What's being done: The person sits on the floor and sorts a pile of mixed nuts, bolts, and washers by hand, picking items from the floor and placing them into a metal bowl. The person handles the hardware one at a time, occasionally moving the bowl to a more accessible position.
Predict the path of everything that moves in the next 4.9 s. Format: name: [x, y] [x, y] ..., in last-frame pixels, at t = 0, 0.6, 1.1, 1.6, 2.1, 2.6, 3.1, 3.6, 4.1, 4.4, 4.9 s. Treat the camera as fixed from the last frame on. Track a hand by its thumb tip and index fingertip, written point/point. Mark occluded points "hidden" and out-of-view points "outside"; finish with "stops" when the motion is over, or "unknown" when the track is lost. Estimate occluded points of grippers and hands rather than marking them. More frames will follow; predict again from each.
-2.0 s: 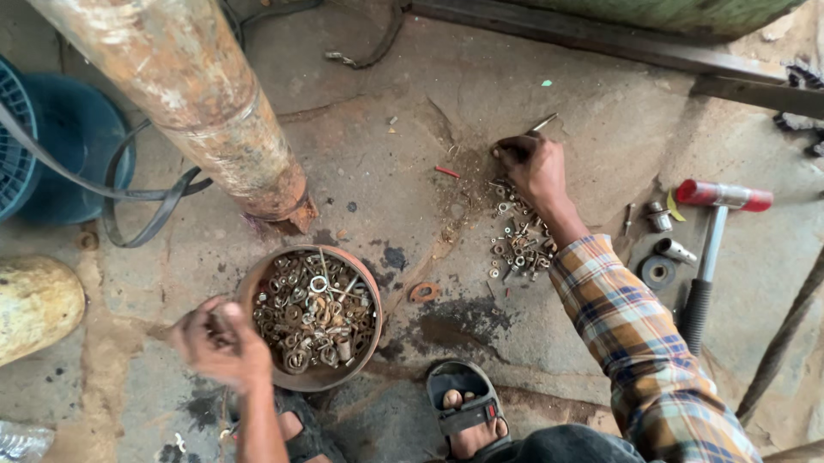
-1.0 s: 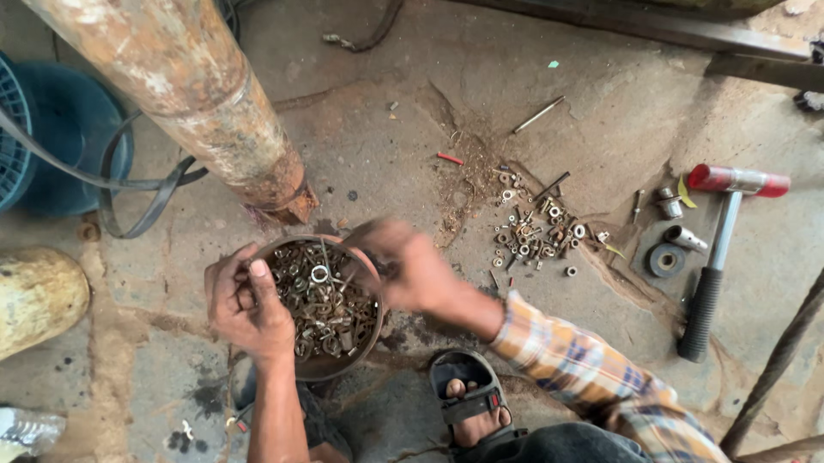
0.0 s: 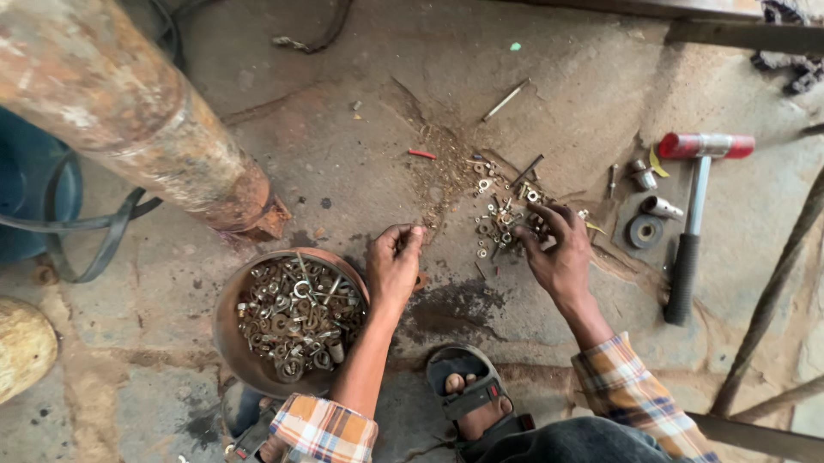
handful of nuts and washers: [515, 228] [515, 228] [515, 228] [515, 228] [515, 228] [515, 228] [515, 228] hidden hidden hidden [541, 224]
left hand: [418, 232]/[423, 239] [450, 252]/[451, 249] [448, 253]/[450, 252] [447, 250]/[457, 252] [453, 250]/[471, 259] [324, 282]/[332, 290] [337, 276]/[330, 267] [367, 269]/[364, 259] [426, 272]/[434, 268] [445, 260]/[460, 265] [468, 249]/[487, 250]
right hand: [514, 227]/[529, 200] [485, 222]/[504, 197] [492, 227]/[506, 212] [494, 230]/[503, 226] [456, 270]/[472, 275] [570, 216]/[583, 209] [529, 225]/[552, 206] [510, 219]/[523, 207] [504, 228]/[522, 216] [507, 226]/[521, 223] [529, 211]/[536, 228]

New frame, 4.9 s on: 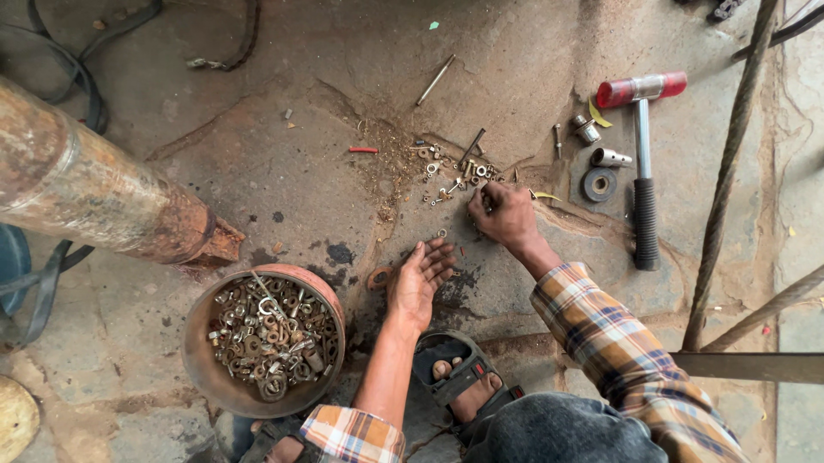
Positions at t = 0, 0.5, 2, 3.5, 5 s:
handful of nuts and washers: [489, 203] hidden [431, 291] [420, 290] [422, 303]
left hand: [420, 243]/[441, 240] [356, 264]/[373, 267] [426, 273]/[428, 271] [417, 260]/[427, 274] [415, 280]/[434, 282]
right hand: [475, 193]/[485, 208] [361, 324]/[361, 299] [455, 299]/[449, 277] [479, 232]/[477, 223] [444, 295]/[445, 277]

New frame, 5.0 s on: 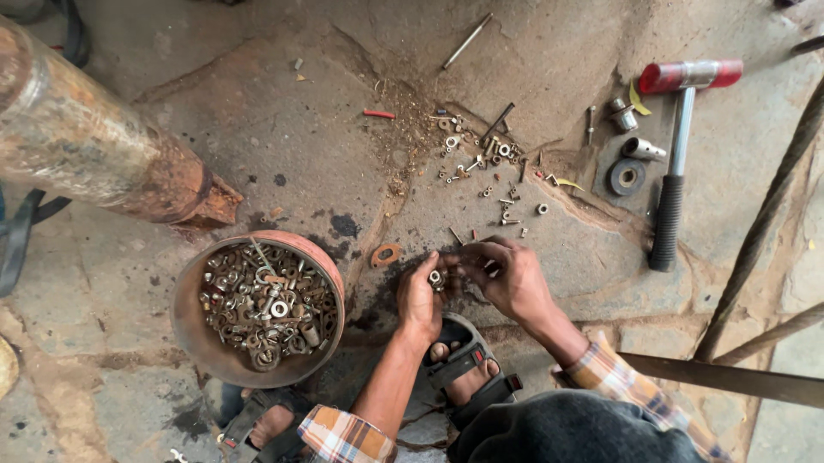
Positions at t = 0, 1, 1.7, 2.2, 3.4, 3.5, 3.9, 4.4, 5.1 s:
handful of nuts and washers: [436, 278] hidden [368, 298] [401, 291] [450, 258] [449, 258] [455, 257] [457, 255] [454, 261]
left hand: [433, 254]/[452, 258] [454, 264]/[455, 256] [356, 269]/[364, 289] [400, 261]/[410, 277] [445, 237]/[464, 245] [443, 237]/[462, 246] [448, 236]/[471, 241] [450, 236]/[473, 239] [447, 240]/[467, 246]
right hand: [463, 273]/[466, 255] [507, 223]/[507, 217] [467, 251]/[468, 242] [494, 242]/[489, 238] [511, 211]/[510, 198] [513, 213]/[508, 199] [513, 215]/[515, 202] [511, 215]/[511, 210] [516, 209]/[515, 202]

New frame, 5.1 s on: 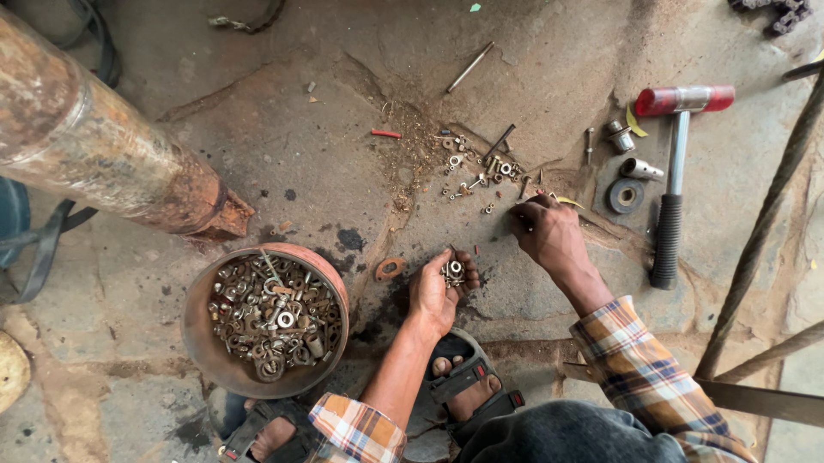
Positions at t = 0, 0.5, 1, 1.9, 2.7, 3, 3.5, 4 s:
handful of nuts and washers: [453, 273] [454, 272] [451, 273] [442, 268] [435, 266] [439, 268] [435, 267] [429, 260]
left hand: [446, 251]/[466, 257] [445, 253]/[466, 257] [442, 249]/[461, 257] [434, 248]/[451, 254] [427, 245]/[441, 249] [430, 246]/[444, 254] [429, 246]/[444, 252] [422, 241]/[438, 244]
right hand: [514, 221]/[512, 214] [495, 254]/[495, 251] [497, 237]/[497, 234] [488, 217]/[495, 205] [483, 199]/[477, 185] [486, 166]/[495, 159] [490, 202]/[490, 196] [482, 186]/[485, 181]

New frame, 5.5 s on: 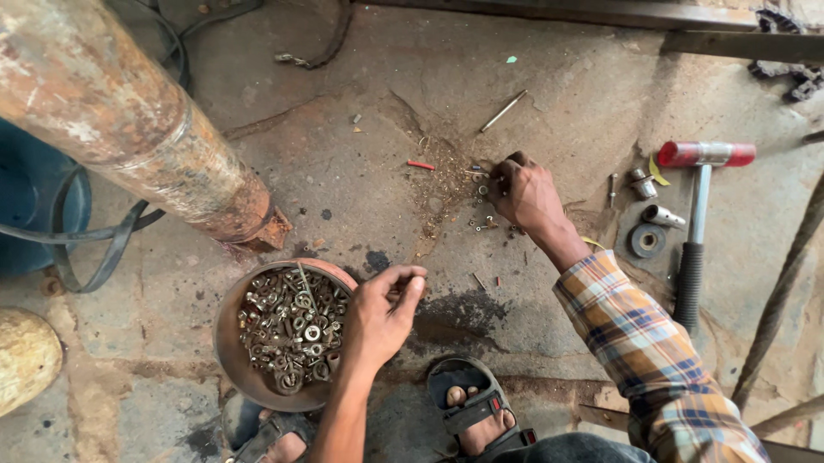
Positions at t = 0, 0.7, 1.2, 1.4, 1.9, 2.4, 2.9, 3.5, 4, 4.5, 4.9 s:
left hand: [416, 285]/[419, 278] [433, 249]/[450, 256] [435, 244]/[453, 251] [429, 240]/[451, 246] [435, 242]/[454, 244] [431, 244]/[448, 249] [430, 243]/[450, 247] [433, 241]/[451, 246] [473, 231]/[468, 225] stops
right hand: [493, 183]/[496, 179] [485, 192]/[487, 186] [477, 181]/[480, 175] [465, 218]/[466, 211] [477, 225]/[471, 222] [493, 214]/[481, 204] [488, 215]/[481, 211] [484, 232]/[476, 223] [494, 234]/[501, 224] [498, 206]/[494, 194] [537, 203]/[529, 196]

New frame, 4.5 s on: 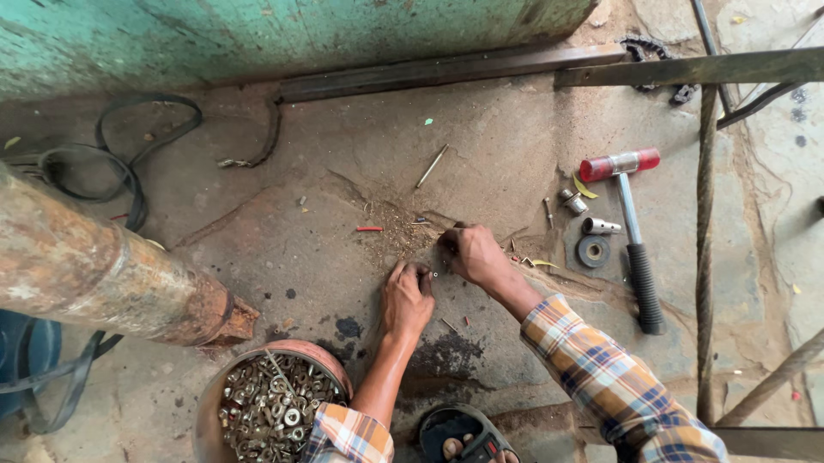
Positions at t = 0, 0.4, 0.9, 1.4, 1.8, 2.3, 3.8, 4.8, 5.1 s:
left hand: [426, 275]/[423, 273] [426, 273]/[423, 269] [432, 273]/[430, 261] [421, 278]/[418, 277] [422, 269]/[423, 267] [427, 272]/[426, 268] [362, 337]/[374, 346] [343, 357]/[361, 356] [349, 351]/[367, 352]
right hand: [447, 248]/[441, 237] [479, 237]/[472, 232] [463, 240]/[466, 237] [462, 245]/[459, 237] [484, 248]/[474, 244] [471, 260]/[463, 256] [459, 259]/[452, 247] [453, 263]/[454, 255] [449, 262]/[451, 253]

